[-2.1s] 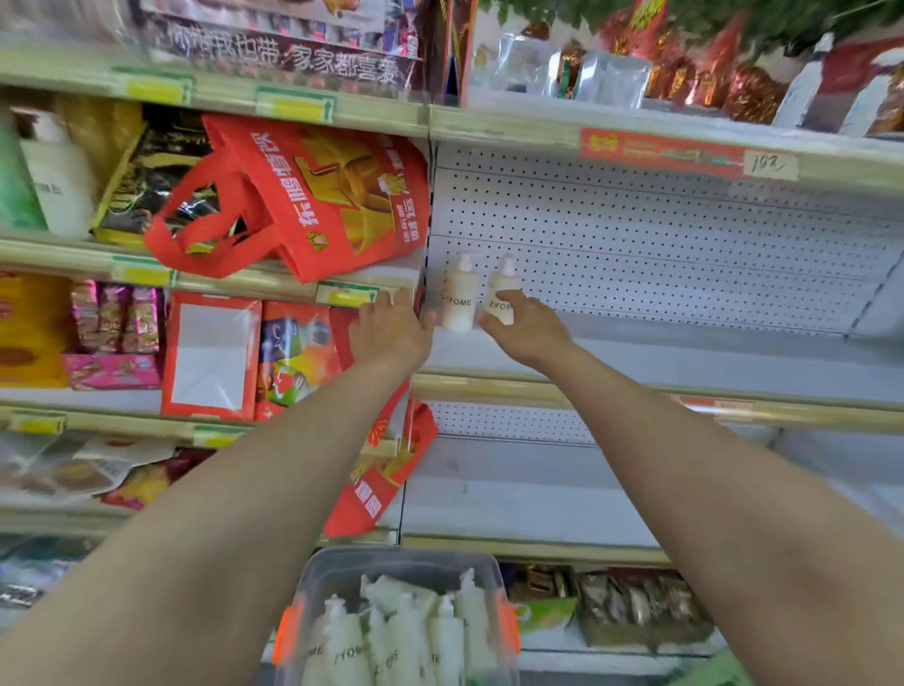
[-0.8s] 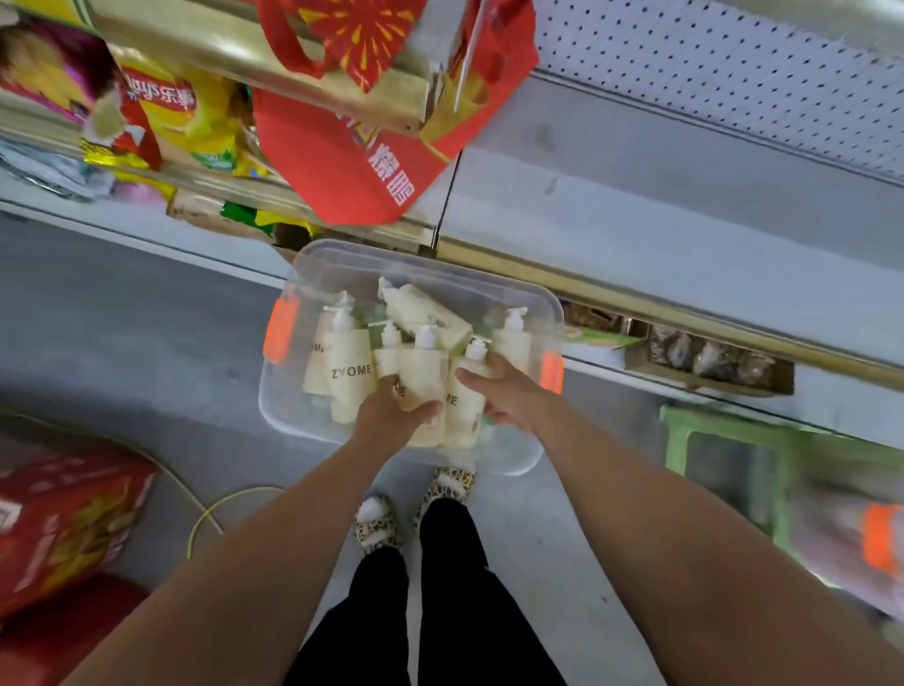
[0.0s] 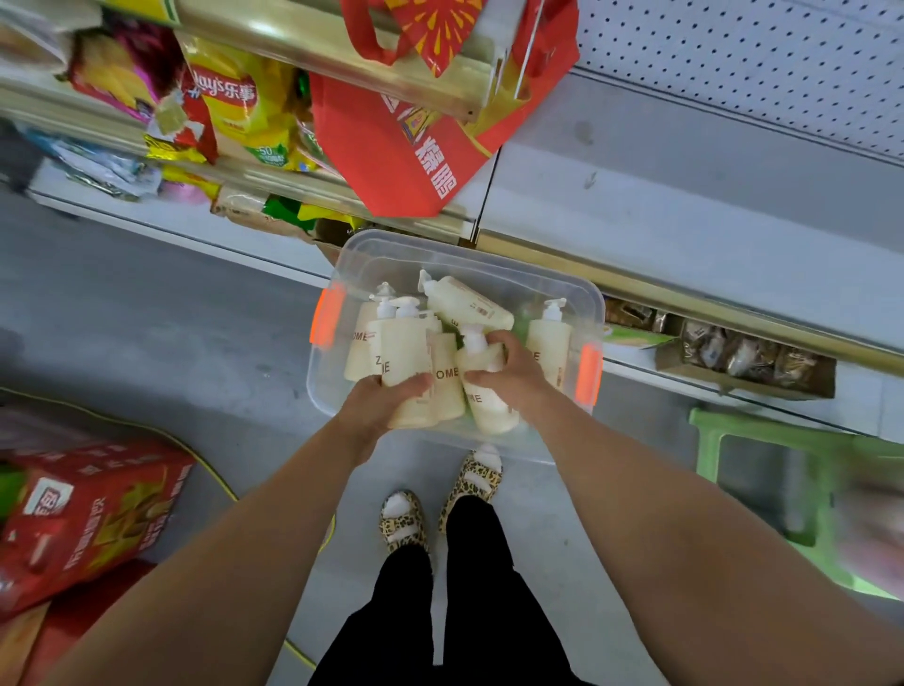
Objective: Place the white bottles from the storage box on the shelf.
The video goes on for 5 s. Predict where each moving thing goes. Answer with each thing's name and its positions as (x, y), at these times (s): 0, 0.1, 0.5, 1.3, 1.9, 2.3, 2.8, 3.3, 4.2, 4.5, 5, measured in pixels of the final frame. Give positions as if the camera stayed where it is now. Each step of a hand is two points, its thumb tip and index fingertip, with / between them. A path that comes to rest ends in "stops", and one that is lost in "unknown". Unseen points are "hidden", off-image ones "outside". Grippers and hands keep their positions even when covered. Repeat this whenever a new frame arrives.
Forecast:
white ZYOME pump bottle: (407, 368) (404, 373) (434, 346) outside outside outside outside outside outside outside outside
white ZYOME pump bottle: (486, 385) (493, 384) (548, 360) hidden outside outside hidden outside outside outside outside
left hand: (430, 380)/(422, 374) (430, 388)/(422, 378) (474, 377)/(459, 349) outside outside outside unknown
right hand: (463, 375)/(482, 341) (481, 369)/(498, 339) (578, 313)/(541, 302) unknown

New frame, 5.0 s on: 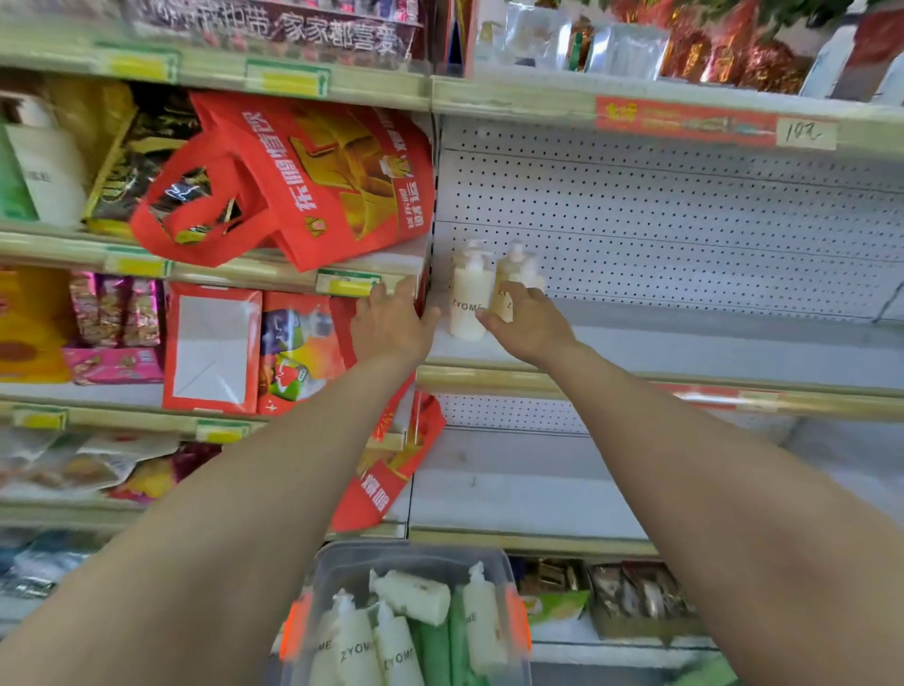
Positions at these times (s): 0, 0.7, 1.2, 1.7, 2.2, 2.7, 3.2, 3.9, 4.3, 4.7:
white ZYOME pump bottle: (353, 646) (353, 646) (354, 653) (375, 617) (441, 506) (519, 374) (529, 326) (535, 313) (579, 297) (595, 308)
white ZYOME pump bottle: (412, 595) (412, 595) (403, 585) (443, 590) (510, 492) (630, 337) (603, 307) (571, 281) (596, 267) (635, 245)
left hand: (434, 307)/(411, 279) (356, 582)/(322, 584) (377, 646)/(331, 660) (390, 606)/(384, 613) (449, 506)/(453, 505) (536, 394)/(512, 377) (548, 338)/(514, 326) (561, 326)/(518, 309) (603, 312)/(561, 288) (567, 273)/(521, 249)
right hand: (479, 308)/(504, 282) (422, 546)/(440, 536) (408, 617)/(426, 586) (438, 592)/(451, 611) (519, 508)/(497, 516) (605, 358)/(602, 343) (578, 334)/(591, 309) (545, 311)/(553, 297) (593, 261)/(570, 275) (590, 294)/(597, 280)

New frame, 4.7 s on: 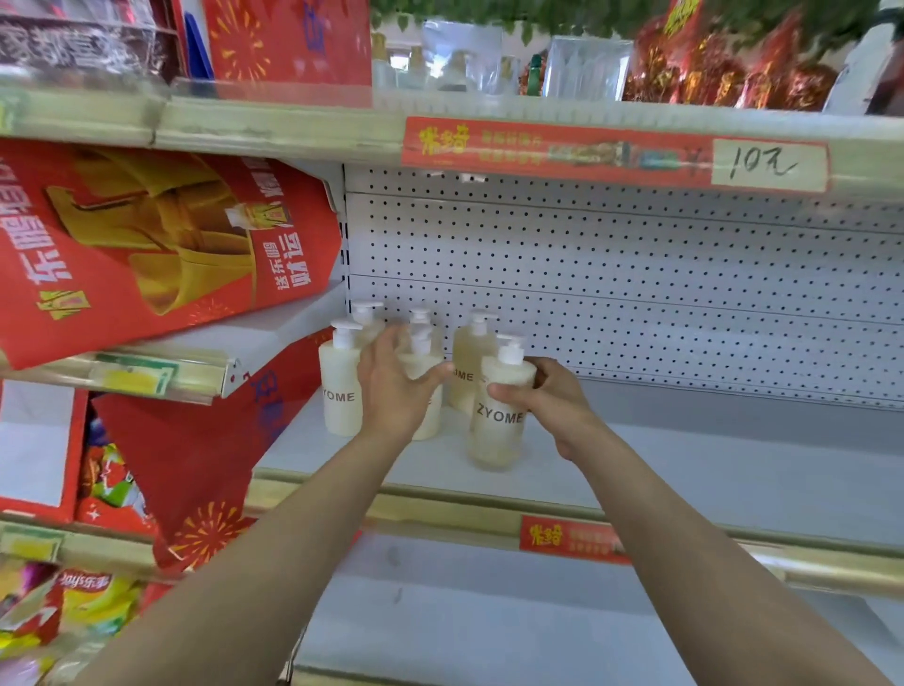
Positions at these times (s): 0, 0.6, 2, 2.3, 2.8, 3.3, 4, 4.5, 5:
white ZYOME pump bottle: (500, 407) (477, 392) (452, 403) stops
left hand: (452, 361)/(399, 324) (437, 362)/(396, 347) (220, 392)/(177, 322) (159, 489)/(140, 436) outside/(138, 683) outside outside outside outside
right hand: (487, 391)/(512, 365) (460, 385)/(490, 352) (316, 400)/(357, 329) (243, 501)/(313, 441) outside/(310, 668) outside outside outside outside

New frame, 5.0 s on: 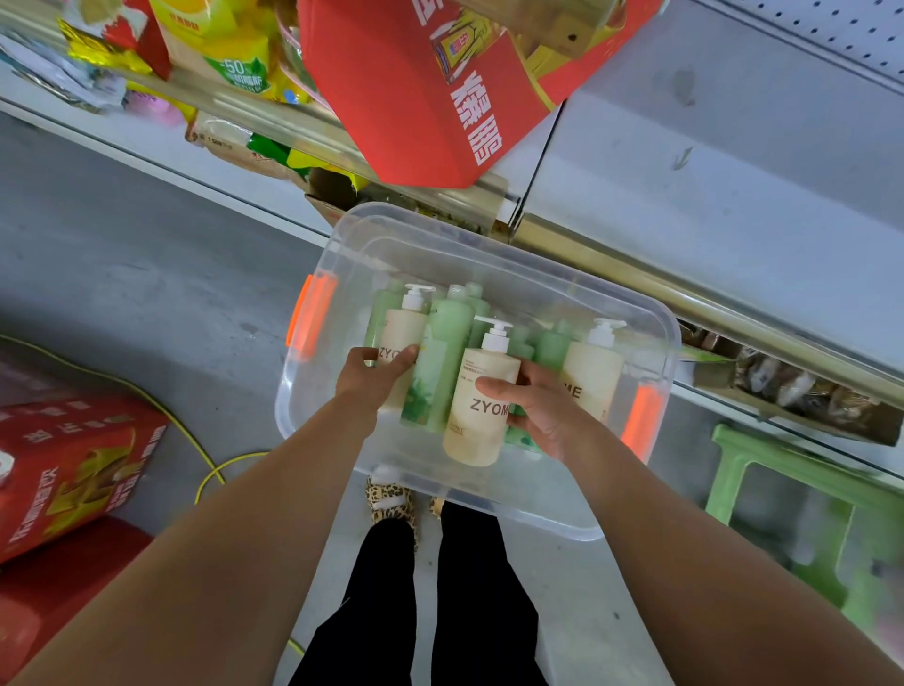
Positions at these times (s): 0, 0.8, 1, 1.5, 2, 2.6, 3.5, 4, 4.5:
white ZYOME pump bottle: (400, 347) (383, 353) (395, 364) hidden hidden hidden hidden hidden hidden
white ZYOME pump bottle: (480, 403) (491, 415) (498, 443) hidden hidden hidden hidden hidden hidden
left hand: (415, 346)/(381, 355) (405, 341)/(384, 367) (422, 358)/(407, 373) unknown
right hand: (475, 388)/(481, 365) (488, 393)/(489, 377) (499, 415)/(502, 392) unknown

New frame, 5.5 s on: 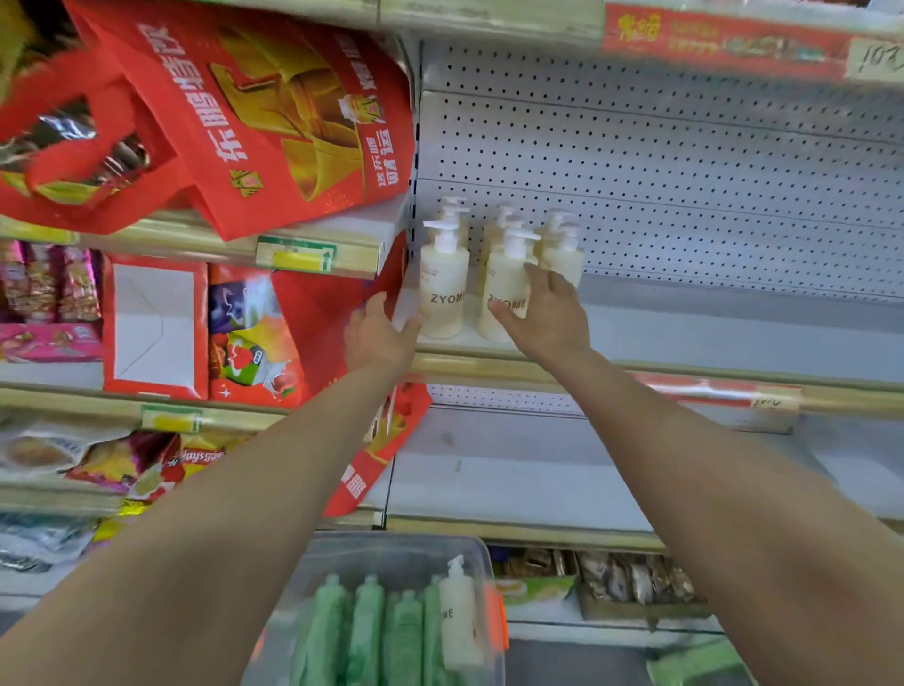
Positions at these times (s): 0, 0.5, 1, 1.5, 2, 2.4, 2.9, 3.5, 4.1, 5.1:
white ZYOME pump bottle: (459, 618) (459, 618) (459, 618) (430, 622) (405, 658) (390, 659) (365, 625) (432, 464) (564, 360) (584, 296)
green bottle: (435, 634) (435, 634) (435, 634) (435, 634) (435, 634) (433, 631) (428, 606) (512, 457) (635, 327) (719, 291)
left hand: (416, 315)/(380, 294) (379, 406)/(357, 397) (372, 567)/(352, 576) (403, 597)/(385, 605) (415, 625)/(388, 617) (395, 631)/(384, 641) (360, 586)/(378, 602) (441, 446)/(453, 443) (554, 352)/(564, 335) (601, 302)/(564, 269)
right hand: (494, 301)/(531, 266) (453, 421)/(489, 400) (437, 582)/(464, 581) (434, 577)/(447, 607) (432, 598)/(453, 616) (412, 640)/(438, 644) (415, 599)/(424, 613) (502, 441)/(505, 449) (626, 309)/(599, 321) (714, 280)/(686, 282)

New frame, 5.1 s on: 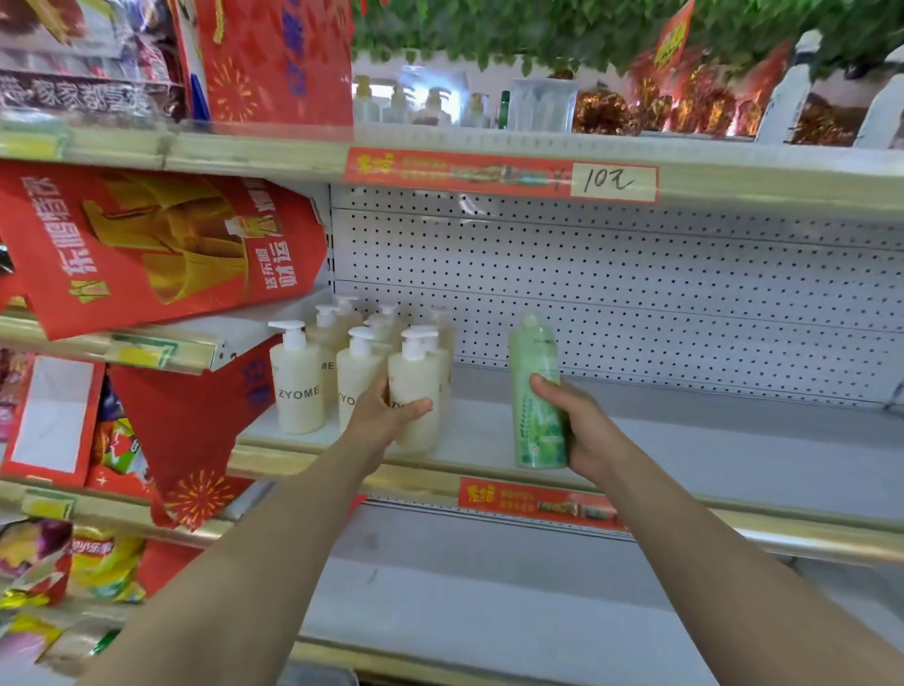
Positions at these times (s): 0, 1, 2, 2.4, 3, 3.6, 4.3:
green bottle: (537, 396) (473, 409) (485, 362) (480, 354) (470, 358) (470, 358) hidden
left hand: (432, 404)/(409, 368) (423, 392)/(402, 332) (432, 390)/(420, 335) (433, 390)/(422, 336) (374, 364)/(365, 308) (207, 431)/(200, 399) outside
right hand: (528, 385)/(519, 385) (479, 399)/(481, 403) (474, 372)/(493, 350) (467, 363)/(485, 343) (446, 329)/(476, 292) (253, 436)/(303, 398) outside

